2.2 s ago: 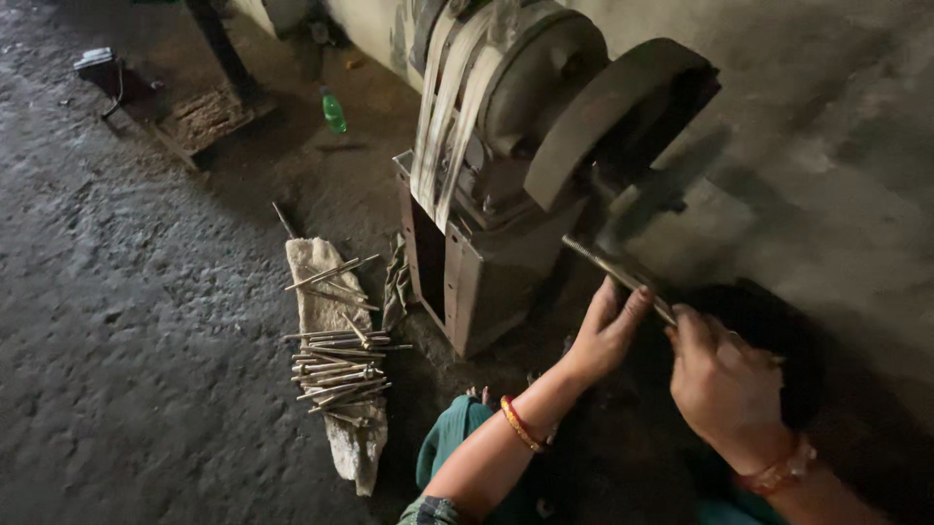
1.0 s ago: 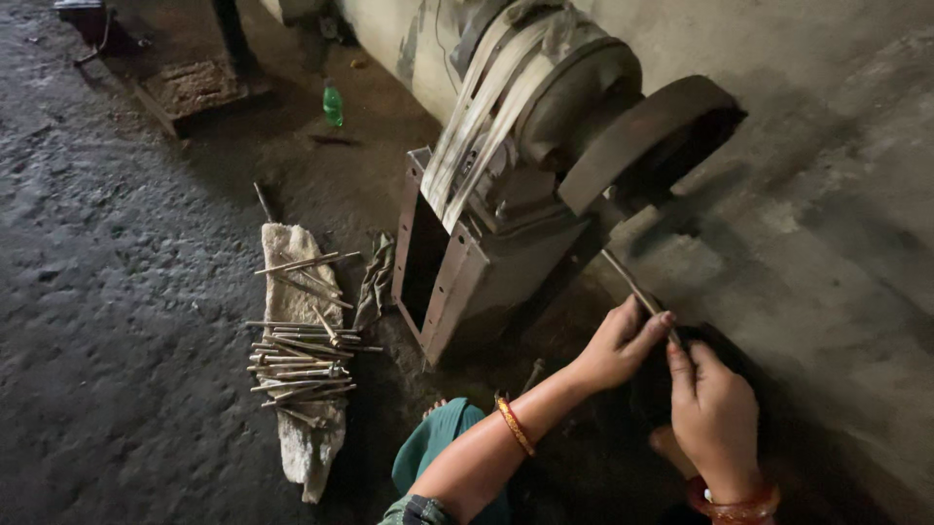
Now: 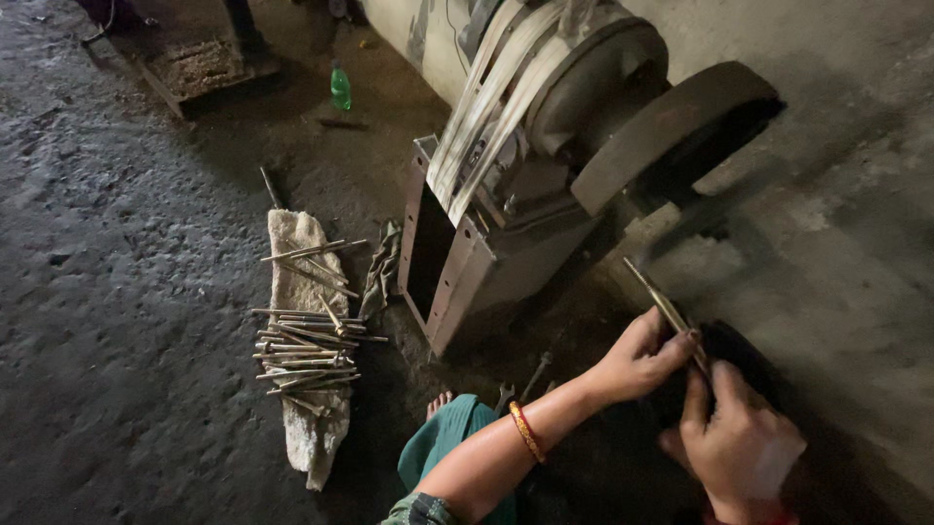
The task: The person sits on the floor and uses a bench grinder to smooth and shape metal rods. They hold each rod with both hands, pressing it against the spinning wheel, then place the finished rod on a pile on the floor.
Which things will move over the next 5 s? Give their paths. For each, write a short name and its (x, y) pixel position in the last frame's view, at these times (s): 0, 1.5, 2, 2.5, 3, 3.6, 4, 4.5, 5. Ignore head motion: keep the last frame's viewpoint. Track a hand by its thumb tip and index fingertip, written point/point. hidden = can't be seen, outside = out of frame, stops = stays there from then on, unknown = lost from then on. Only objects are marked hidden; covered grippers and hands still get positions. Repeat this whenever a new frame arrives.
right hand: (696, 371)/(711, 376) (696, 375)/(702, 391) (687, 365)/(709, 357) (688, 360)/(702, 355) (691, 368)/(707, 360) (692, 371)/(711, 356) (700, 383)/(719, 363) (693, 380)/(717, 372) (688, 381)/(709, 384)

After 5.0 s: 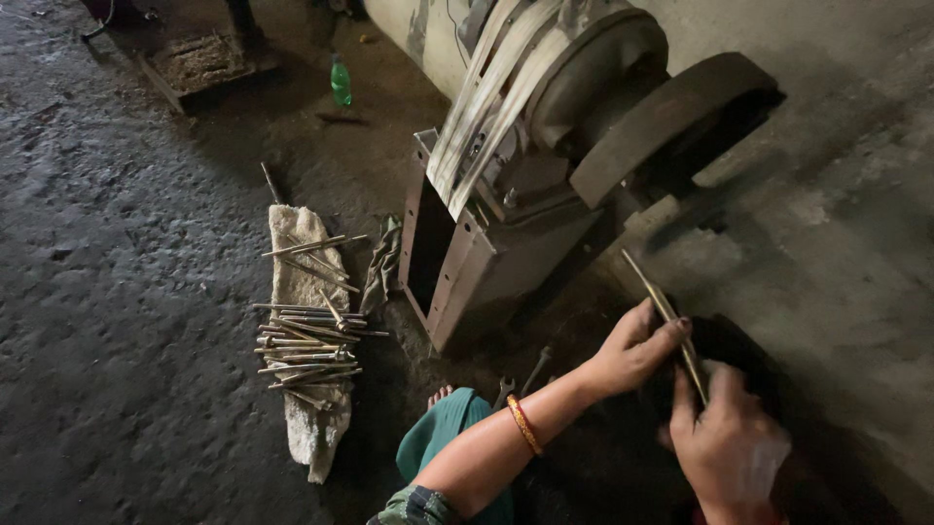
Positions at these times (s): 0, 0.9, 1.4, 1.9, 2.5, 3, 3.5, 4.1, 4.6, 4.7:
curved brass-colored metal rod: (673, 319) (661, 309) (665, 314) (662, 311) (660, 310) (662, 315) (655, 317) (667, 309) (662, 300) (662, 301)
left hand: (678, 326)/(679, 326) (677, 318)/(675, 315) (684, 324)/(684, 317) (680, 319)/(680, 316) (678, 319)/(676, 312) (680, 324)/(677, 323) (674, 320)/(676, 316) (681, 313)/(685, 317) (675, 306)/(680, 296) (676, 306)/(681, 298)
right hand: (681, 372)/(702, 375) (675, 366)/(691, 372) (681, 369)/(697, 378) (680, 365)/(689, 382) (680, 363)/(683, 383) (685, 364)/(688, 391) (676, 365)/(683, 391) (688, 368)/(707, 368) (687, 357)/(704, 356) (684, 356)/(699, 353)

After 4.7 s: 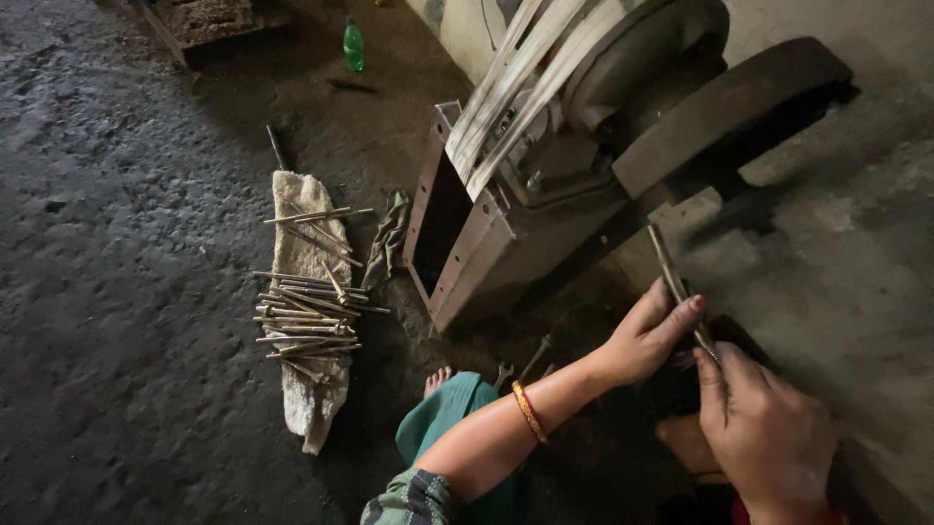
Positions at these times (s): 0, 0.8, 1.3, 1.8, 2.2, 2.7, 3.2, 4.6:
curved brass-colored metal rod: (683, 296) (672, 295) (677, 293) (679, 318) (676, 304) (679, 301) (677, 311) (683, 309)
left hand: (697, 303)/(701, 295) (684, 303)/(692, 288) (688, 300)/(688, 300) (688, 315)/(689, 313) (685, 304)/(693, 296) (688, 307)/(695, 295) (690, 321)/(697, 308) (696, 309)/(694, 295)
right hand: (702, 353)/(717, 351) (699, 355)/(705, 363) (701, 351)/(708, 357) (680, 377)/(706, 391) (689, 355)/(698, 391) (697, 361)/(700, 384) (697, 375)/(692, 395) (686, 369)/(697, 384)

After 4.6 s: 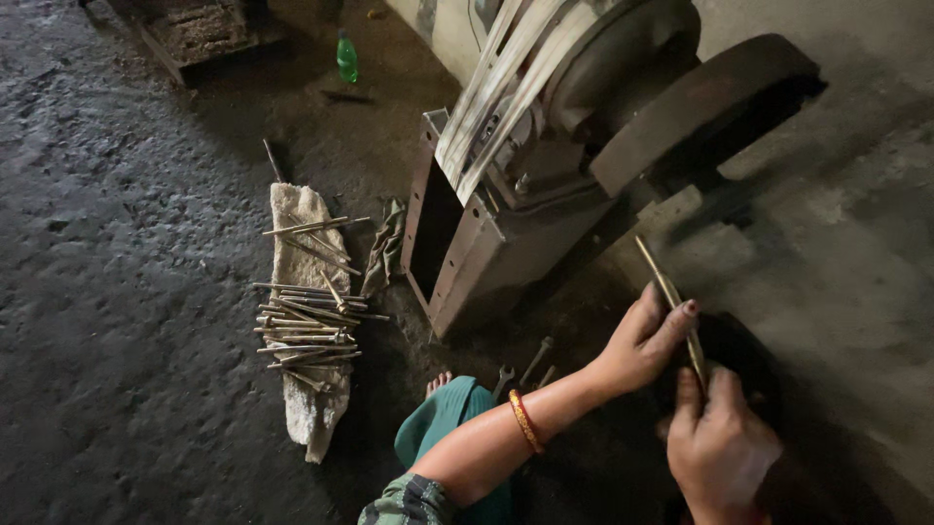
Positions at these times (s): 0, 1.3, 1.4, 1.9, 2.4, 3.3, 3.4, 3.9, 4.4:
curved brass-colored metal rod: (679, 308) (677, 287) (677, 287) (690, 288) (685, 291) (681, 289) (682, 288) (690, 292) (695, 293)
left hand: (691, 307)/(690, 292) (688, 290)/(697, 315) (685, 286)/(693, 314) (701, 289)/(706, 316) (689, 286)/(700, 295) (691, 290)/(705, 298) (691, 287)/(705, 296) (698, 295)/(710, 291) (706, 294)/(694, 311)
right hand: (684, 368)/(696, 383) (719, 338)/(704, 367) (722, 337)/(716, 378) (740, 337)/(713, 362) (735, 321)/(710, 351) (710, 329)/(723, 351) (714, 327)/(718, 343) (731, 327)/(715, 349) (725, 328)/(716, 355)

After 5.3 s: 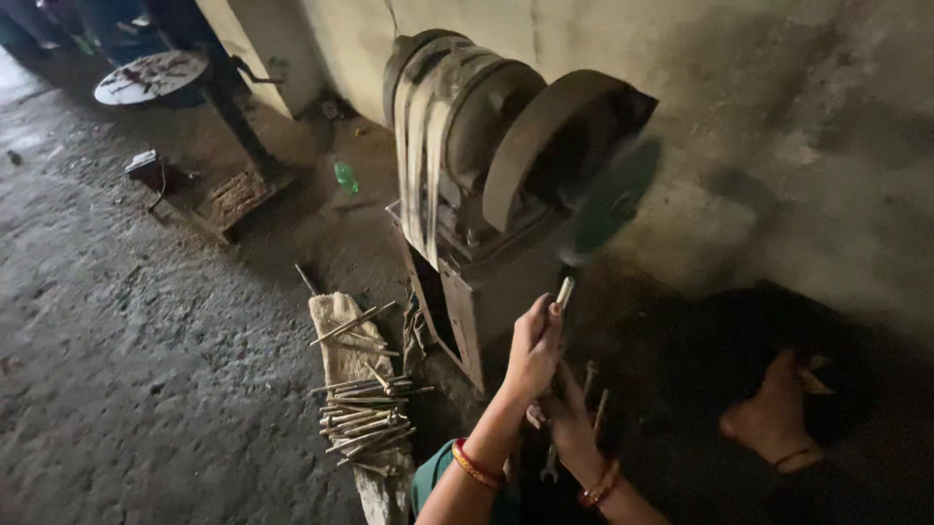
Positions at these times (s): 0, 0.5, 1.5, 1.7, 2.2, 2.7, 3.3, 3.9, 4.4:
curved brass-colored metal rod: (555, 318) (550, 304) (543, 304) (546, 302) (547, 302) (553, 303) (544, 302) (550, 301) (554, 300)
left hand: (558, 308)/(564, 313) (557, 287)/(555, 280) (551, 288)/(550, 285) (551, 289)/(548, 276) (554, 291)/(554, 293) (560, 292)/(557, 279) (544, 290)/(554, 279) (553, 287)/(563, 279) (559, 285)/(564, 292)
right hand: (536, 392)/(537, 357) (526, 371)/(525, 343) (520, 361)/(514, 338) (522, 364)/(521, 336) (523, 363)/(521, 337) (524, 365)/(519, 361) (532, 360)/(528, 331) (533, 359)/(530, 334) (535, 358)/(535, 326)

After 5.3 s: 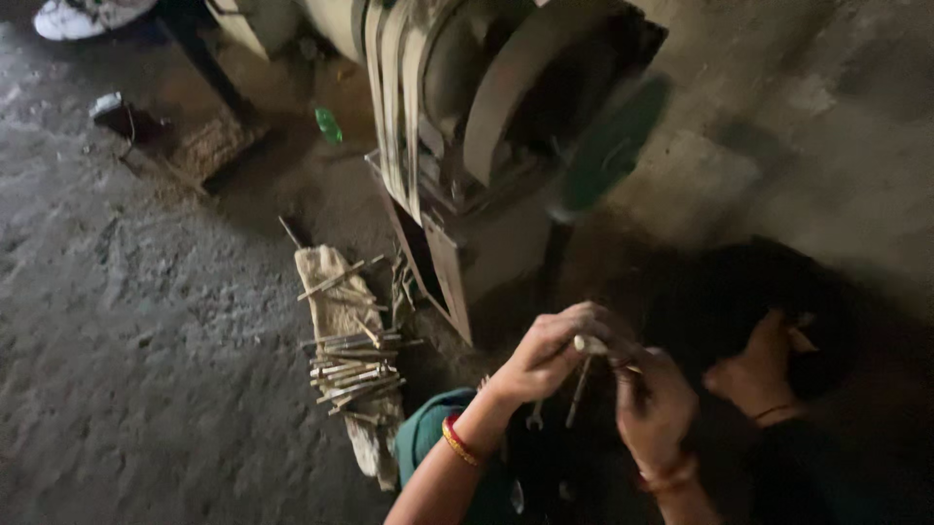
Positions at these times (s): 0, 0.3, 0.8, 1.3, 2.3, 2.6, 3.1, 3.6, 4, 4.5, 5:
curved brass-colored metal rod: (606, 351) (656, 443) outside outside (566, 493) (522, 369) (498, 283) (494, 275) (496, 280) (505, 278) (494, 282)
left hand: (595, 347)/(602, 338) (618, 457)/(630, 430) outside outside (561, 521)/(559, 498) (526, 403)/(521, 389) (498, 329)/(481, 306) (507, 323)/(488, 292) (500, 318)/(484, 288) (504, 320)/(495, 290) (502, 322)/(492, 296)
right hand: (621, 364)/(625, 351) (723, 445)/(723, 426) outside outside (583, 492)/(572, 471) (528, 363)/(519, 359) (498, 287)/(495, 288) (493, 282)/(491, 282) (492, 285)/(491, 285) (499, 284)/(496, 285) (497, 294)/(493, 284)

